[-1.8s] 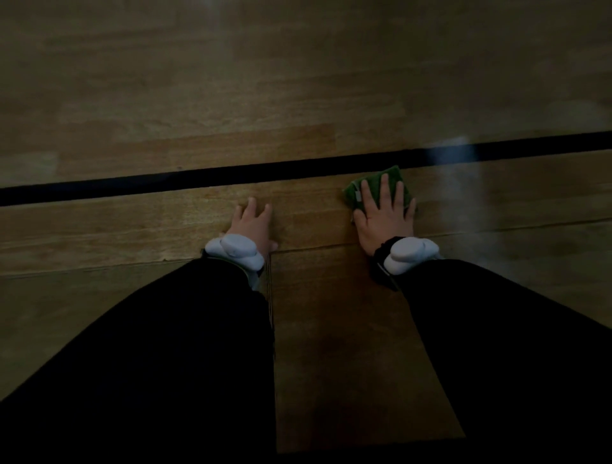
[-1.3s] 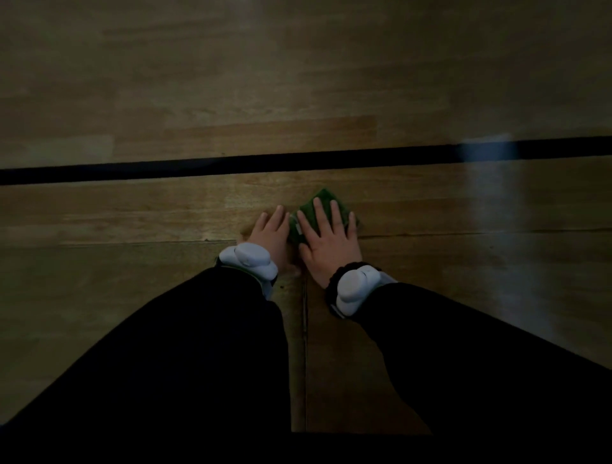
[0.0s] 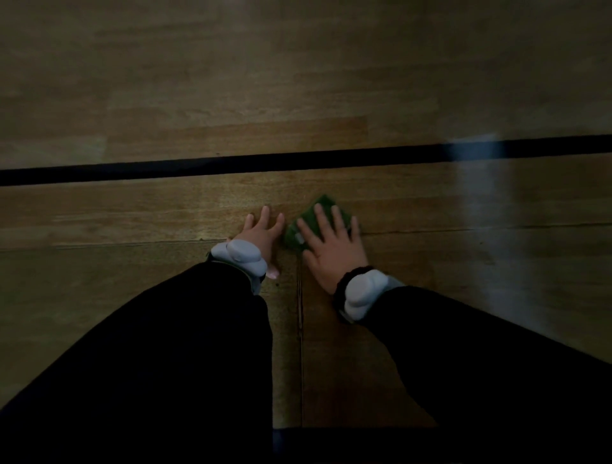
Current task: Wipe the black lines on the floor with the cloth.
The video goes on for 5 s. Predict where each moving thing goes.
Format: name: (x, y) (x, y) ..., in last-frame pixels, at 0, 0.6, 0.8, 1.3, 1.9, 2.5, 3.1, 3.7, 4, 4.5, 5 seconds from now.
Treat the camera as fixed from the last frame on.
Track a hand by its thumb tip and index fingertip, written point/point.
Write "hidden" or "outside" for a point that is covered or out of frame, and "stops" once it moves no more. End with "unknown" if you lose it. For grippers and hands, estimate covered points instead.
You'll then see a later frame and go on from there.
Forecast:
folded green cloth: (320, 225) (366, 216) (433, 207) (409, 223) (375, 233) (471, 223) (363, 256) (366, 252) (317, 218) (202, 198) (234, 188)
left hand: (271, 275)/(281, 214) (266, 256)/(280, 212) (267, 250)/(281, 210) (274, 249)/(282, 212) (282, 243)/(285, 212) (292, 250)/(295, 222) (324, 249)/(337, 220) (385, 276)/(396, 240) (333, 231)/(334, 198) (227, 199)/(206, 178) (258, 189)/(242, 167)
right hand: (304, 247)/(300, 213) (350, 236)/(348, 204) (412, 222)/(419, 192) (389, 240)/(393, 206) (364, 252)/(359, 220) (445, 233)/(457, 205) (359, 252)/(352, 227) (423, 234)/(429, 205) (363, 227)/(368, 199) (331, 224)/(339, 194) (332, 224)/(340, 194)

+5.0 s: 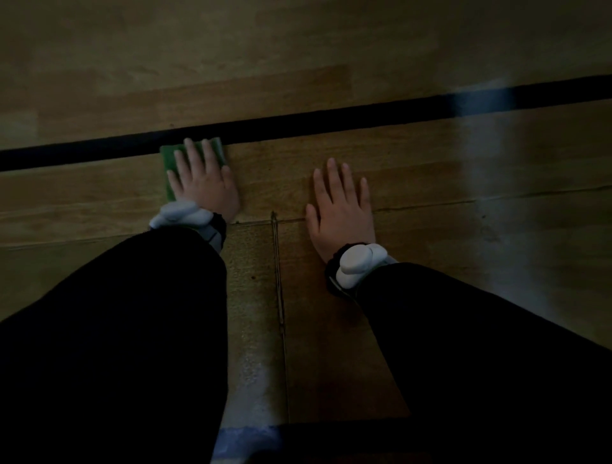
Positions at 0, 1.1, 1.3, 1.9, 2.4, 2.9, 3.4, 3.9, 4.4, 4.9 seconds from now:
folded green cloth: (193, 166) (171, 190) (210, 194) (271, 231) (179, 213) (323, 265) (352, 295) (478, 204) (374, 273) (330, 348)
left hand: (222, 166)/(200, 139) (197, 193)/(179, 166) (236, 202)/(222, 170) (288, 262)/(296, 227) (207, 227)/(196, 193) (352, 298)/(370, 260) (298, 230)/(307, 219) (313, 246)/(318, 222) (316, 247)/(319, 225) (326, 254)/(330, 231)
right hand: (310, 203)/(319, 166) (310, 202)/(318, 167) (311, 201)/(319, 165) (312, 200)/(318, 164) (313, 205)/(317, 162) (357, 230)/(346, 191) (348, 316)/(322, 279) (452, 218)/(453, 183) (358, 300)/(340, 260) (335, 375)/(299, 352)

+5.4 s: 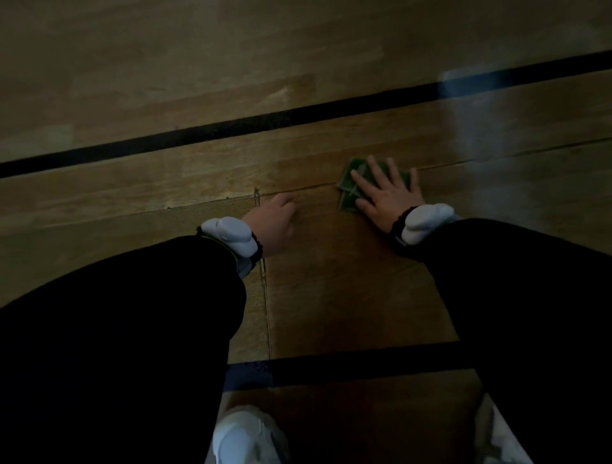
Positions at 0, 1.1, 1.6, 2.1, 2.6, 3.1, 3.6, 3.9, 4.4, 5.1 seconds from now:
folded green cloth: (371, 185) (348, 237) (417, 190) (316, 293) (347, 254) (448, 183) (377, 207) (322, 253) (416, 187) (395, 193)
left hand: (292, 220)/(297, 203) (312, 214)/(319, 201) (311, 217)/(320, 199) (319, 214)/(326, 198) (323, 217)/(330, 200) (322, 220)/(329, 205) (322, 214)/(332, 197) (319, 209)/(328, 197) (320, 208)/(329, 194) (316, 208)/(325, 192)
right hand: (356, 199)/(351, 170) (342, 253)/(322, 226) (396, 208)/(396, 175) (319, 321)/(291, 298) (343, 271)/(321, 247) (427, 196)/(428, 167) (359, 230)/(352, 196) (313, 275)/(295, 248) (398, 199)/(397, 170) (374, 209)/(375, 176)

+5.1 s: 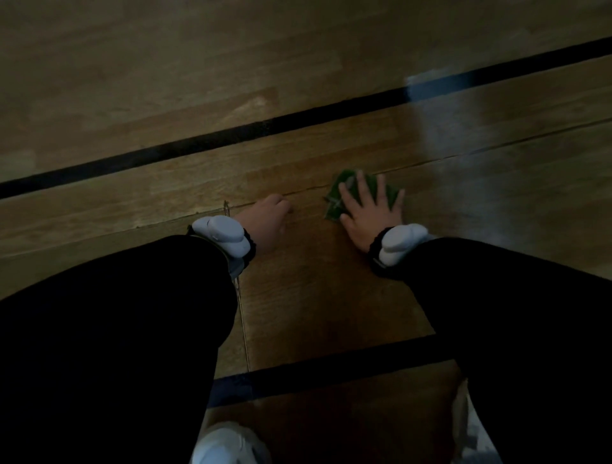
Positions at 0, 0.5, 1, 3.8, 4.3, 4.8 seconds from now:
folded green cloth: (361, 196) (282, 257) (250, 249) outside outside (6, 234)
left hand: (283, 216)/(292, 199) (275, 215)/(283, 201) (246, 211)/(249, 183) outside outside outside
right hand: (341, 213)/(340, 181) (281, 278)/(260, 245) (244, 225)/(241, 212) outside/(2, 192) outside outside/(32, 215)

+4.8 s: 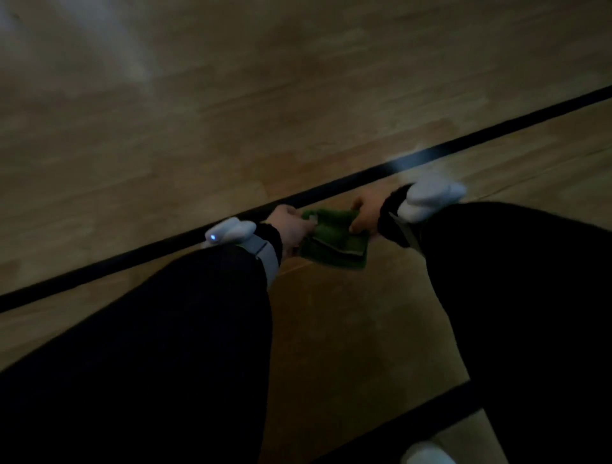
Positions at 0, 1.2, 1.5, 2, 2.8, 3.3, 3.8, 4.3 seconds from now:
folded green cloth: (334, 238) (406, 189) (445, 174) (378, 192) (448, 187) (396, 213) (414, 193) (436, 176)
left hand: (314, 223)/(297, 210) (355, 241)/(351, 197) (354, 244)/(352, 198) (355, 242)/(349, 199) (355, 240)/(352, 197) (355, 242)/(350, 197) (354, 241)/(342, 194) (355, 239)/(316, 201)
right hand: (349, 228)/(351, 219) (394, 195)/(394, 175) (430, 176)/(439, 162) (364, 201)/(366, 182) (434, 191)/(445, 176) (384, 222)/(388, 201) (402, 198)/(406, 180) (423, 177)/(442, 159)

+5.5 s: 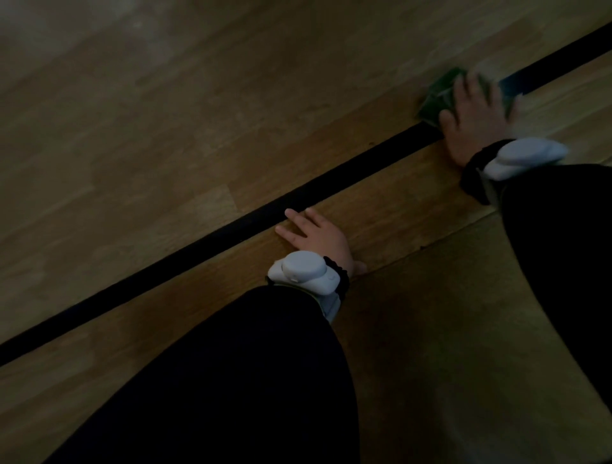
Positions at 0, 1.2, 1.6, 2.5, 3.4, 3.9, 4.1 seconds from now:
folded green cloth: (462, 100) (381, 118) (358, 120) (327, 141) (289, 155) (189, 225) (219, 195)
left hand: (364, 263)/(305, 207) (257, 287)/(241, 219) (256, 285)/(244, 217) (257, 281)/(241, 216) (186, 319)/(171, 249) (184, 323)/(169, 253) (182, 320)/(166, 251)
right hand: (445, 112)/(460, 79) (365, 129)/(376, 97) (339, 133)/(349, 100) (318, 154)/(321, 122) (272, 168)/(279, 135) (179, 241)/(170, 210) (210, 210)/(204, 179)

